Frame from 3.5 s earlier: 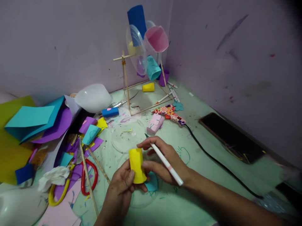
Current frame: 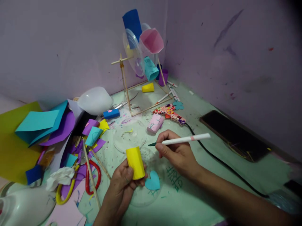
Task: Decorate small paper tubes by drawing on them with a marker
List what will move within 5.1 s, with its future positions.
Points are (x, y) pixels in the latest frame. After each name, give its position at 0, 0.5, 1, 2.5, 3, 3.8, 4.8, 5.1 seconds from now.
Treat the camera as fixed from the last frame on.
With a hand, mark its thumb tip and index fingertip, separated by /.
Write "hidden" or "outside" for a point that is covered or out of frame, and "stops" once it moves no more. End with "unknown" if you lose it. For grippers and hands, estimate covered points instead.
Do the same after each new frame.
yellow paper tube: (135, 163) (139, 164) (140, 164) stops
white marker with green tip: (180, 140) (175, 148) (168, 150) (168, 151) (170, 151) (169, 152) stops
left hand: (133, 166)/(139, 161) (143, 167)/(140, 158) (144, 166)/(141, 157) stops
right hand: (155, 144)/(157, 145) (155, 151)/(154, 156) (151, 155)/(149, 159) (150, 155)/(149, 160) (151, 155)/(150, 161) (150, 155)/(150, 161) stops

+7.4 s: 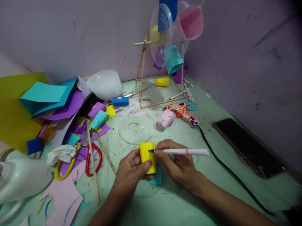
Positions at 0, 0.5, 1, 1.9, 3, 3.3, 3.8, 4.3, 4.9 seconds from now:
right hand: (157, 150)/(155, 155) (157, 151)/(155, 155) (159, 151)/(158, 156) (160, 150)/(159, 156) (159, 155)/(158, 161) (159, 154)/(159, 160) (157, 155)/(157, 161) (158, 155)/(157, 160) (156, 156)/(156, 163)

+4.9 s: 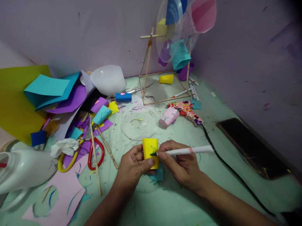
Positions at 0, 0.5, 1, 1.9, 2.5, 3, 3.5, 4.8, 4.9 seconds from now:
white marker with green tip: (183, 151) (188, 151) (185, 151) (184, 152) (187, 150) (190, 148) stops
right hand: (160, 153)/(159, 159) (163, 152)/(162, 157) (162, 152)/(161, 158) (162, 153)/(161, 159) (164, 152)/(163, 158) (167, 150)/(166, 155) stops

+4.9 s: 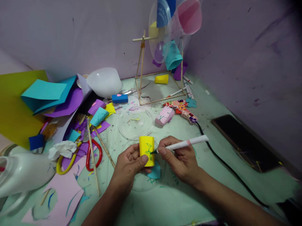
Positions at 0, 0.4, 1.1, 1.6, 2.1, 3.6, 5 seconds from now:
left hand: (151, 155)/(146, 145) (149, 153)/(147, 145) (147, 152)/(149, 147) (147, 152)/(150, 149) (146, 153)/(150, 150) stops

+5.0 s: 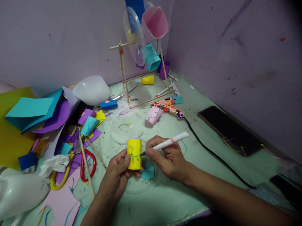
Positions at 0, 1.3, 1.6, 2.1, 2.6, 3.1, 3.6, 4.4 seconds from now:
right hand: (148, 150)/(147, 156) (148, 148)/(147, 154) (147, 148)/(146, 154) (148, 147)/(148, 153) (147, 150)/(146, 155) (148, 145)/(148, 149) (148, 147)/(147, 152) (149, 144)/(148, 148)

